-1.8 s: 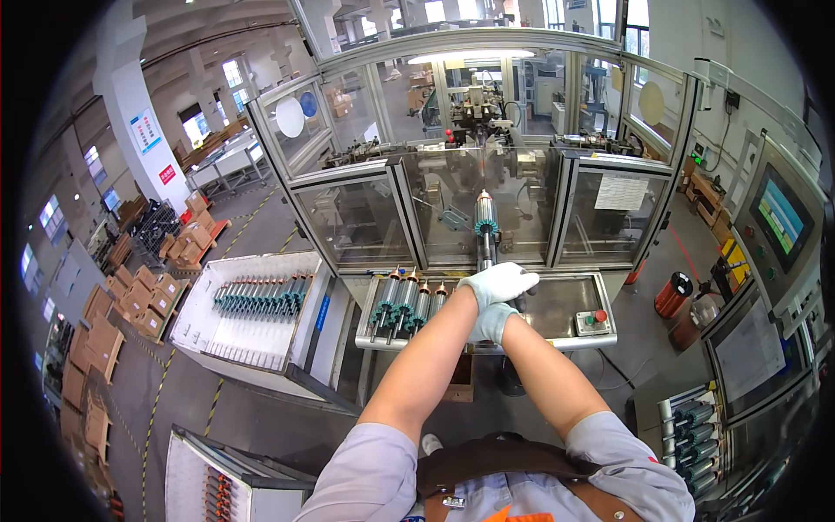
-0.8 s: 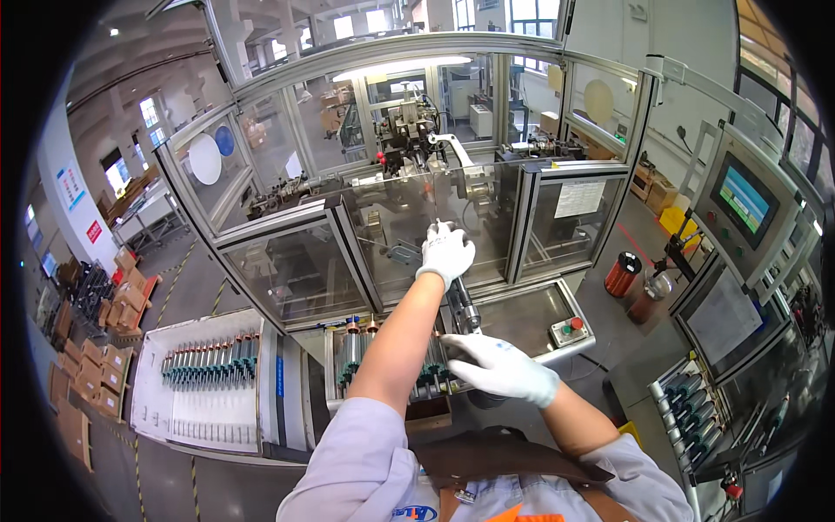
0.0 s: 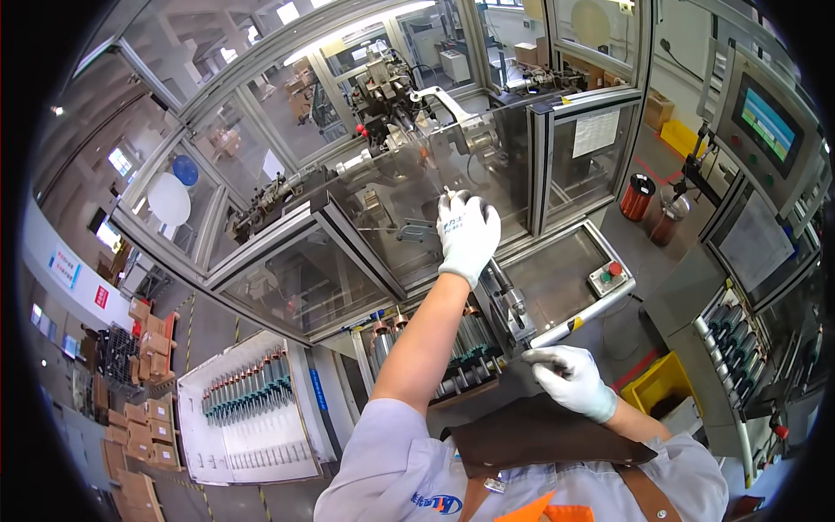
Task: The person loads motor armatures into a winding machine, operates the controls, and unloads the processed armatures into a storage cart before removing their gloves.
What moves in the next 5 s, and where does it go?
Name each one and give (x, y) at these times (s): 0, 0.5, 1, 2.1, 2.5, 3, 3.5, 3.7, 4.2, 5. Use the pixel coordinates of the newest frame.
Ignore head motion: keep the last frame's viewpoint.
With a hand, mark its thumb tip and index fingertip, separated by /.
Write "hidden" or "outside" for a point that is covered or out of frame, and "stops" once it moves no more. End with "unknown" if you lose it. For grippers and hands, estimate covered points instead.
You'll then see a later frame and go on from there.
unwound armature with green ends: (468, 224) (468, 224) (468, 224) (427, 135) (422, 149) (422, 149) (422, 149) hidden hidden hidden
copper-wound armature: hidden (419, 135) (409, 142) (545, 304) (548, 305) (548, 305) (548, 305) (548, 305) (548, 305) hidden
sliding loader with red-knob lever: (513, 313) (513, 313) (513, 293) (444, 193) (453, 203) (508, 299) (512, 304) (514, 307) (514, 307) hidden
unwound armature with green ends: (406, 347) (406, 347) (406, 347) (406, 347) (406, 347) (411, 348) (506, 292) (471, 197) (466, 220) hidden
left hand: (488, 211)/(481, 209) (447, 188)/(450, 190) (406, 155)/(423, 164) (552, 315)/(538, 318) (548, 353)/(526, 346) (419, 365)/(430, 368) (531, 362)/(540, 359) (567, 363)/(558, 349) (567, 373)/(548, 352) unknown
right hand: (536, 370)/(527, 357) (533, 373)/(523, 360) (529, 385)/(515, 372) (436, 215)/(443, 218) (451, 232)/(451, 236) (525, 371)/(516, 368) (500, 285)/(483, 256) (455, 182)/(451, 191) (447, 208)/(447, 216) unknown

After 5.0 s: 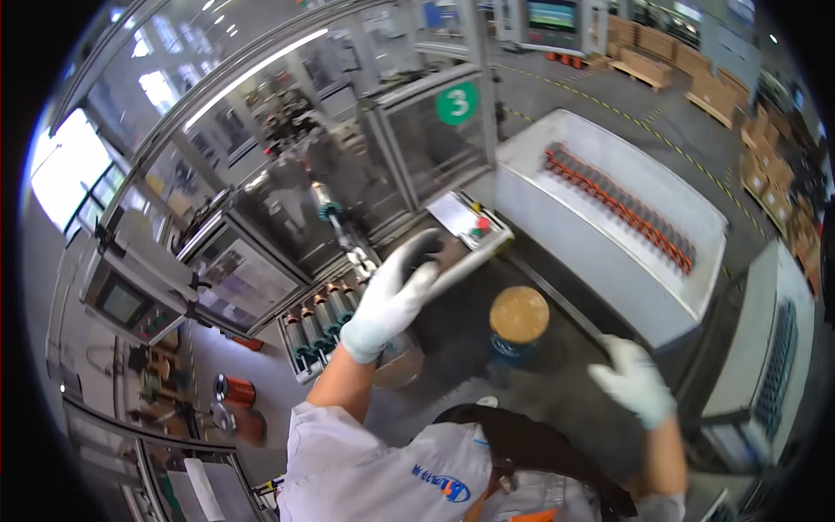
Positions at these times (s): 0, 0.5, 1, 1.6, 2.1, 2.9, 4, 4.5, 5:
unwound armature with green ends: (324, 201) (324, 201) (319, 167) (306, 140) (303, 142) (283, 156) hidden hidden hidden
copper-wound armature: hidden (309, 150) (302, 219) (430, 276) (438, 269) (416, 259) stops
sliding loader with red-knob lever: (359, 257) (345, 227) (347, 212) (323, 178) (328, 181) (361, 245) (365, 253) stops
unwound armature with green ends: (341, 305) (341, 305) (341, 305) (341, 305) (341, 305) (336, 293) (325, 205) (344, 196) hidden
left hand: (434, 264)/(437, 234) (310, 165)/(324, 168) (299, 232)/(310, 243) (437, 287)/(436, 293) (452, 293)/(436, 295) (344, 316)/(358, 322) (395, 303)/(390, 292) (398, 479)/(393, 476) unknown
right hand: (603, 378)/(614, 342) (383, 291)/(378, 284) (367, 261)/(362, 257) (325, 197)/(331, 202) (329, 195)/(335, 200) (382, 288)/(379, 289) (320, 191)/(319, 200) (339, 179)/(331, 180) (279, 340)/(272, 313)

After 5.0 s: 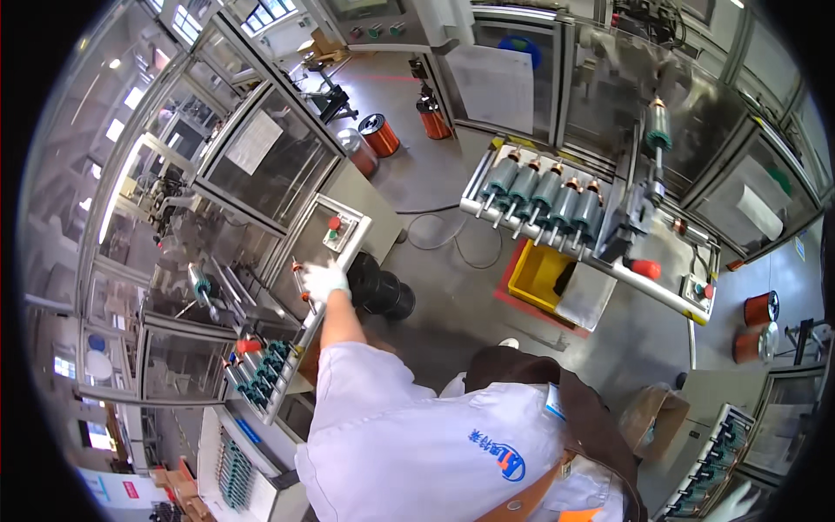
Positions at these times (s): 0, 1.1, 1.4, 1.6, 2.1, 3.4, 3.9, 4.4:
copper-wound armature: (301, 278) outside outside outside outside hidden hidden hidden
left hand: (335, 257)/(313, 264) (623, 441)/(622, 429) outside (637, 501)/(647, 488) (617, 402)/(613, 390) (574, 203)/(563, 186) (669, 134)/(671, 124) (663, 109)/(664, 107)
right hand: (751, 476)/(758, 480) (635, 454)/(625, 442) outside outside outside unknown

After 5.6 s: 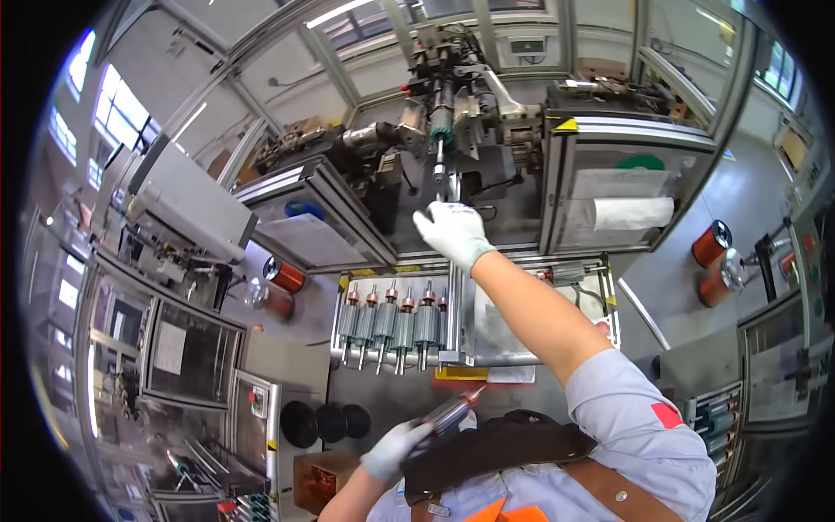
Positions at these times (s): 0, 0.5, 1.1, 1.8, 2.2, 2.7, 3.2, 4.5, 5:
unwound armature with green ends: (442, 117) (411, 126) (375, 163) (375, 163) hidden hidden hidden hidden hidden
copper-wound armature: (450, 414) (487, 319) (399, 346) (399, 346) (399, 346) (399, 346) (504, 326) hidden hidden
sliding loader with red-knob lever: (442, 189) (443, 182) (430, 279) (399, 337) (399, 337) (399, 337) (399, 337) hidden hidden
unwound armature with green ends: (404, 325) (404, 325) (406, 325) (425, 333) (469, 183) (464, 217) (478, 212) hidden hidden
left hand: (432, 421)/(437, 427) (512, 352)/(496, 342) (407, 349)/(411, 353) (420, 380)/(409, 361) (452, 396)/(465, 382) (441, 399)/(456, 386) (406, 407)/(419, 402) unknown
right hand: (418, 223)/(432, 226) (430, 202)/(441, 205) (427, 331)/(431, 332) (395, 357)/(416, 313) (437, 163)/(434, 169) (437, 202)/(437, 211) (506, 319)/(528, 319) unknown

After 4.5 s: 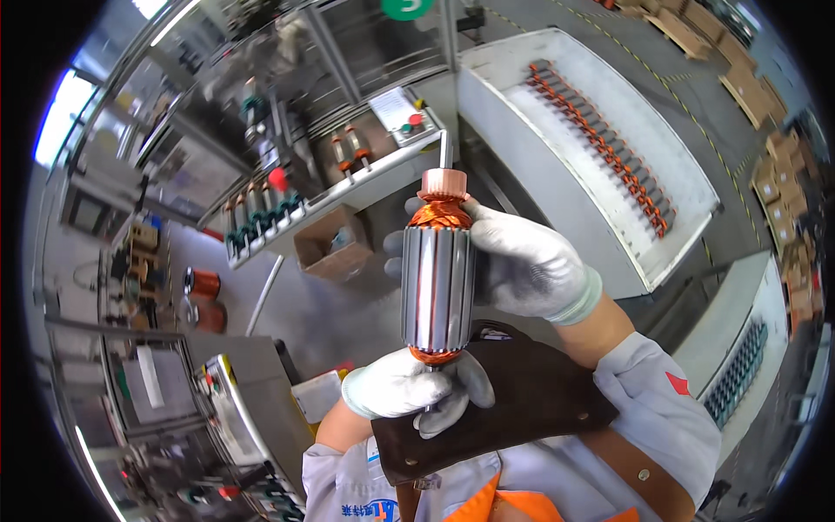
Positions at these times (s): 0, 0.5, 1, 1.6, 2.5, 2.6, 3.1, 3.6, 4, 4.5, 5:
copper-wound armature: (359, 146) (359, 146) (359, 146) (359, 146) (354, 153) (357, 149) (376, 93) (399, 44) (404, 35) (461, 39) (555, 98)
copper-wound armature: (437, 284) (535, 126) (521, 90) (557, 90) (549, 81) stops
left hand: (439, 378)/(483, 395) (526, 199)/(527, 237) (511, 125)/(518, 135) (424, 150)/(419, 157) (365, 185)/(348, 187) (367, 177)/(358, 183) (380, 122)/(390, 129) (396, 63)/(431, 95) (402, 52)/(438, 88) (472, 73)/(478, 91) (372, 126)/(359, 127)
right hand: (474, 219)/(417, 206) (538, 94)/(523, 82) (523, 88)/(518, 90) (553, 81)/(552, 85) (535, 69)/(537, 75) (529, 75)/(531, 79) (414, 84)/(408, 89) (406, 32)/(384, 49) (416, 18)/(401, 32) (464, 25)/(450, 30) (554, 86)/(552, 90)

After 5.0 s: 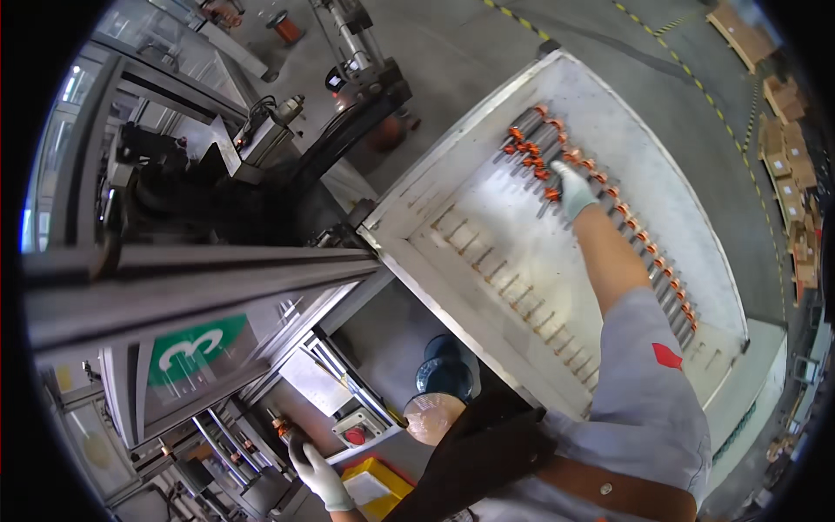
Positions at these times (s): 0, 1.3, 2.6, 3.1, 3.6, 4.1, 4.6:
copper-wound armature: (562, 184) (569, 161) stops
copper-wound armature: (290, 436) (319, 490) outside outside outside (577, 217) (582, 167)
left hand: (309, 443)/(295, 433) (328, 500)/(342, 506) outside outside outside (359, 430)/(349, 411) (343, 454)/(337, 444)
right hand: (561, 163)/(557, 165) (417, 510)/(406, 483) outside outside outside (569, 205)/(564, 207) (575, 162)/(587, 172)

